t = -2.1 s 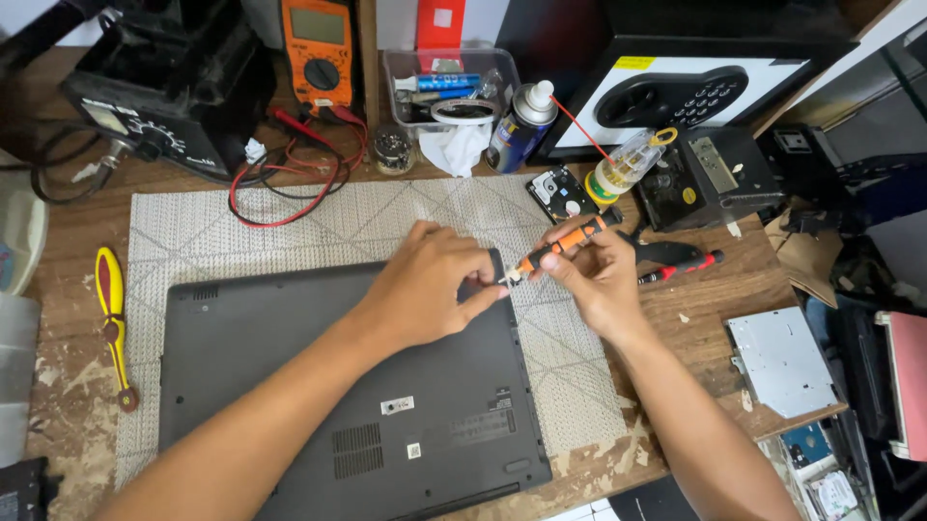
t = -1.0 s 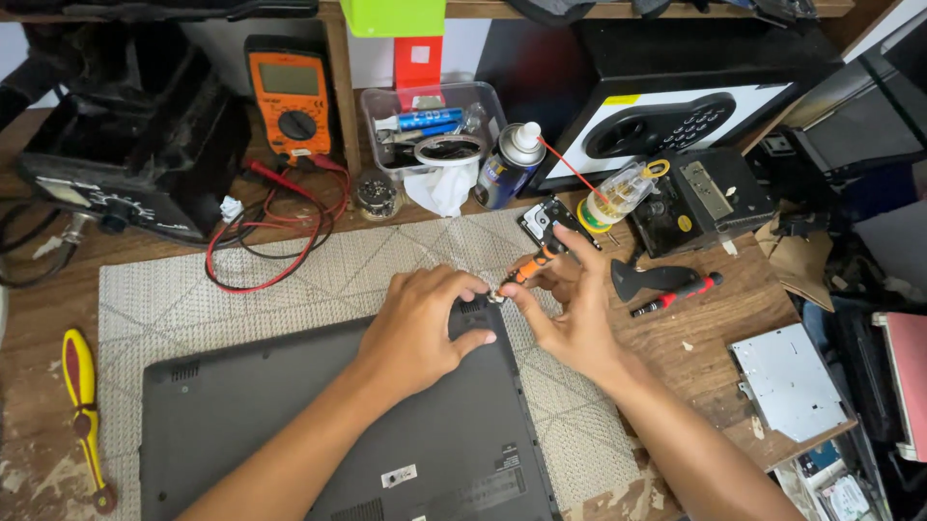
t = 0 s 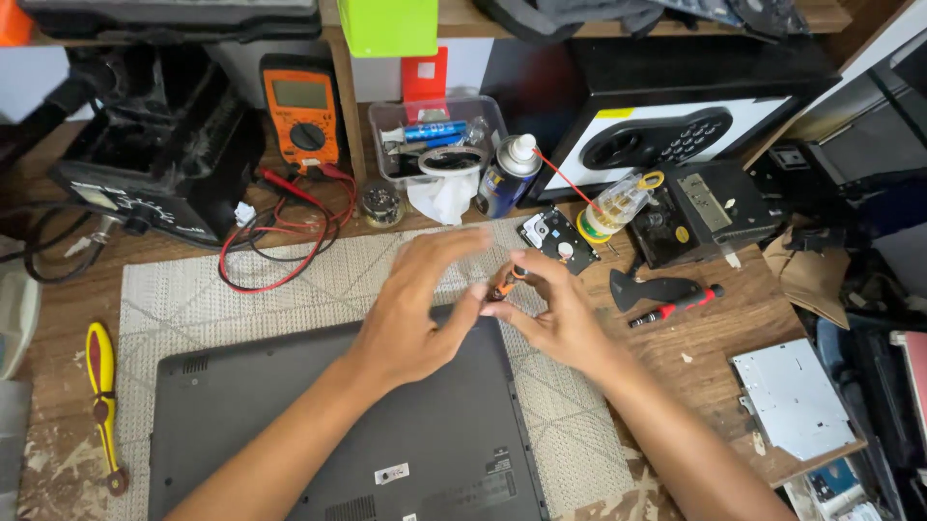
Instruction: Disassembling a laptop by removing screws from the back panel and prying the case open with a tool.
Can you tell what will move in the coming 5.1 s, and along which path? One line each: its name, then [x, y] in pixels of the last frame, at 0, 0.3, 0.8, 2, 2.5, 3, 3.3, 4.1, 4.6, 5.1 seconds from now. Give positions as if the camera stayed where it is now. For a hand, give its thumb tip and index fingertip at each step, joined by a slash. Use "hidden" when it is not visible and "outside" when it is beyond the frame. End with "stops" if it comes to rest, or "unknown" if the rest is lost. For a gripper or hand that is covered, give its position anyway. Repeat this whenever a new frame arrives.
left hand: [474, 285]/[492, 240] [499, 272]/[524, 261] [509, 267]/[530, 245] [531, 288]/[531, 266] [525, 285]/[522, 266] [534, 285]/[524, 266] [532, 290]/[542, 278] [532, 298]/[558, 278] [528, 290]/[543, 273] [520, 286]/[520, 276]
right hand: [493, 308]/[511, 250] [501, 308]/[527, 230] [491, 294]/[483, 281] [500, 312]/[493, 302] [500, 308]/[487, 295] [501, 307]/[485, 287] [503, 307]/[492, 291] [514, 310]/[496, 292] [511, 307]/[488, 287] [518, 302]/[495, 296]

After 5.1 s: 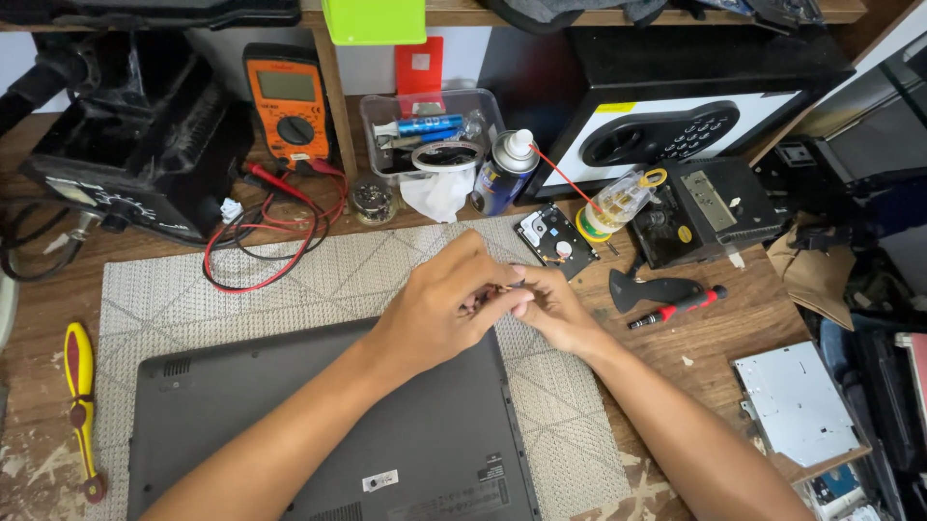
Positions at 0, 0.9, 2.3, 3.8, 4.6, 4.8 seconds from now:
orange and black precision screwdriver: [503, 291] [495, 293] [504, 284] [433, 249] [437, 259] [434, 261]
left hand: [514, 289]/[515, 279] [521, 294]/[520, 273] [508, 284]/[528, 268] [434, 230]/[392, 207] [447, 239]/[402, 214] [443, 245]/[400, 215]
right hand: [513, 303]/[490, 296] [497, 316]/[479, 284] [491, 333]/[476, 302] [500, 295]/[501, 268] [511, 280]/[504, 274] [492, 301]/[487, 291]

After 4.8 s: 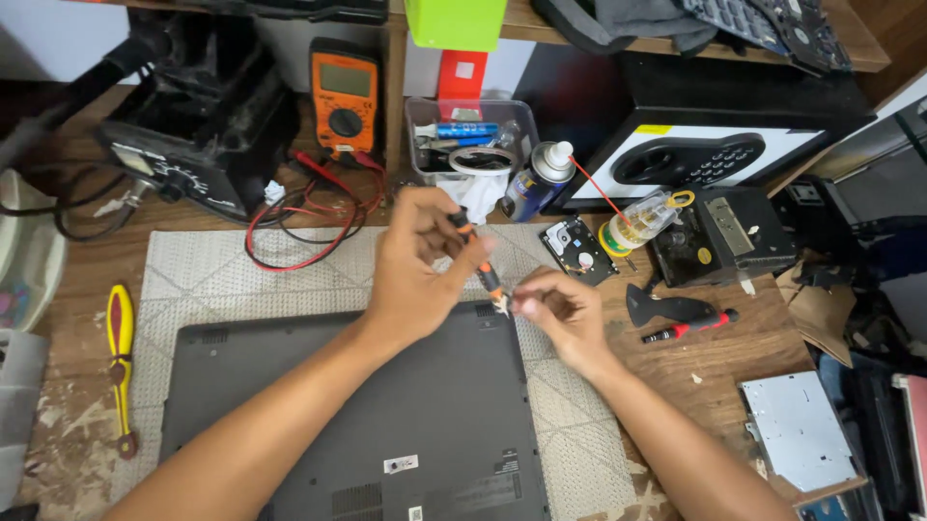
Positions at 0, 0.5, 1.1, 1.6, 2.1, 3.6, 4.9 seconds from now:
orange and black precision screwdriver: [478, 256] [460, 270] [429, 271] [432, 283] [420, 301] [421, 297] [424, 289]
left hand: [488, 242]/[450, 210] [471, 263]/[458, 224] [432, 279]/[438, 250] [436, 288]/[443, 264] [429, 297]/[441, 286] [450, 309]/[440, 287] [443, 294]/[442, 273]
right hand: [520, 302]/[516, 292] [481, 314]/[476, 290] [413, 308]/[419, 305] [417, 306]/[429, 310] [411, 310]/[422, 308] [428, 302]/[421, 310] [421, 319]/[414, 287]

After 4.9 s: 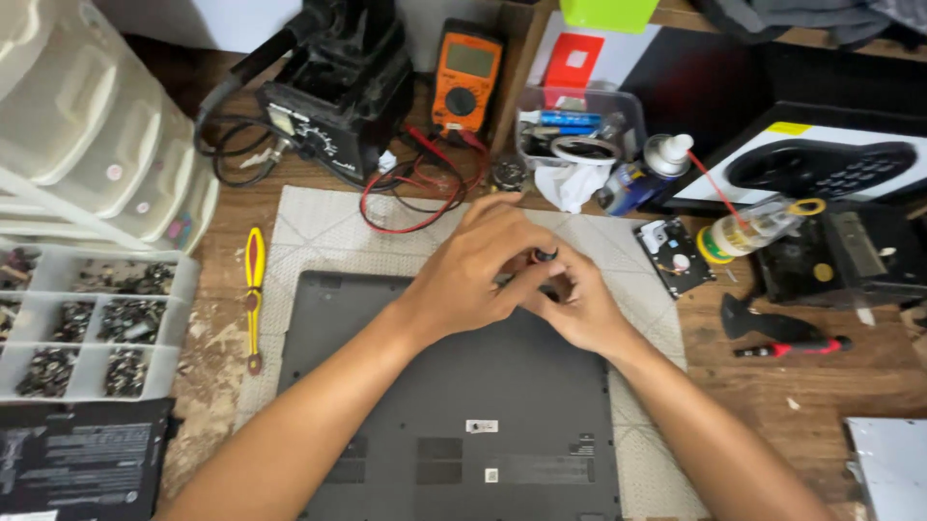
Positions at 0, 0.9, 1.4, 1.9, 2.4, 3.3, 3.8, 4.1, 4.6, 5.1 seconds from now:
orange and black precision screwdriver: [533, 262] [541, 266] [533, 274] [530, 268] [528, 266] [532, 263] [530, 262] [535, 268] [539, 270] [573, 255]
left hand: [557, 268]/[560, 247] [554, 270]/[568, 249] [562, 275]/[567, 251] [559, 274]/[556, 250] [557, 279]/[552, 246] [554, 279]/[546, 241] [556, 272]/[557, 233] [538, 257]/[544, 203] [488, 277]/[505, 269] [497, 305]/[501, 284]
right hand: [522, 292]/[517, 261] [526, 291]/[519, 263] [516, 297]/[518, 293] [518, 282]/[524, 268] [512, 287]/[518, 271] [520, 284]/[519, 264] [523, 272]/[510, 262] [520, 285]/[521, 271] [538, 281]/[569, 217] [552, 268]/[624, 202]

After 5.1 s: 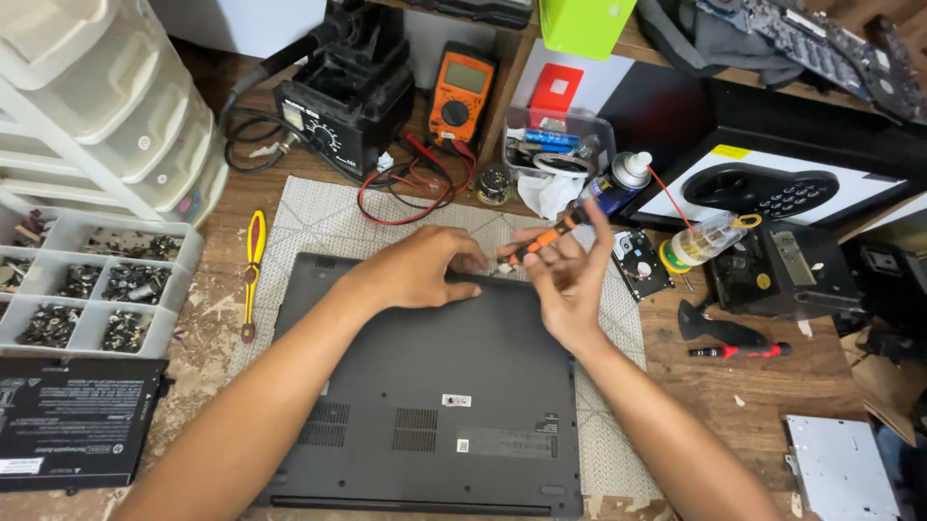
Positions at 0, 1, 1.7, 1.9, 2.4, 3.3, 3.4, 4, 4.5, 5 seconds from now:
orange and black precision screwdriver: [543, 240] [410, 326] [358, 344] [358, 344] [358, 344] hidden hidden hidden [427, 312] [427, 316]
flat black laptop battery: [61, 421] [61, 421] [44, 406] [54, 401] [88, 404] [252, 377] [295, 361] [555, 274] [829, 57] [818, 26]
left hand: [476, 289]/[481, 273] [354, 405]/[361, 366] outside outside outside outside [57, 312]/[81, 361] [415, 241]/[437, 249] [421, 293]/[429, 298] [425, 302]/[429, 305]
right hand: [527, 258]/[589, 201] [400, 324]/[437, 257] [104, 497]/[125, 367] [89, 519]/[122, 370] [156, 498]/[124, 369] [405, 341]/[400, 252] [485, 329]/[479, 305] [587, 321]/[571, 349] [872, 96]/[850, 113] [862, 46]/[825, 81]

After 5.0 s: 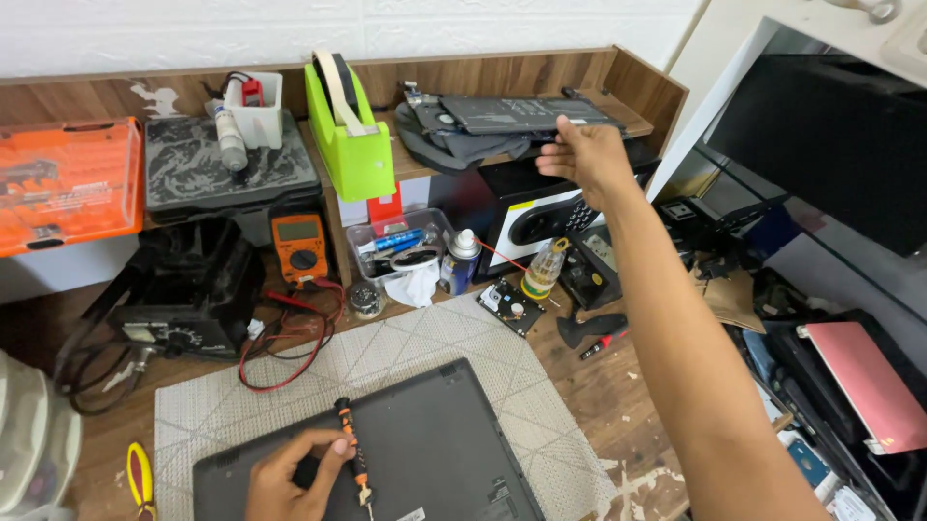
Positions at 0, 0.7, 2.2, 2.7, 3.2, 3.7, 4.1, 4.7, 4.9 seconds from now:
orange and black precision screwdriver: [353, 453] [348, 454] [288, 403] [300, 411] [293, 414] [258, 428] [272, 431] [259, 423] [262, 414]
left hand: [345, 441]/[351, 441] [318, 439]/[321, 429] [263, 480]/[273, 439] [265, 480]/[273, 440] [265, 480]/[272, 443] [246, 458]/[228, 418] [271, 431]/[268, 418] [279, 427]/[246, 418] [257, 433]/[254, 414]
right hand: [558, 117]/[553, 142] [460, 337]/[464, 341] [291, 426]/[288, 369] [289, 432]/[303, 383] [295, 431]/[299, 387] [285, 440]/[263, 391] [290, 432]/[290, 395] [272, 449]/[270, 434] [269, 447]/[258, 460]

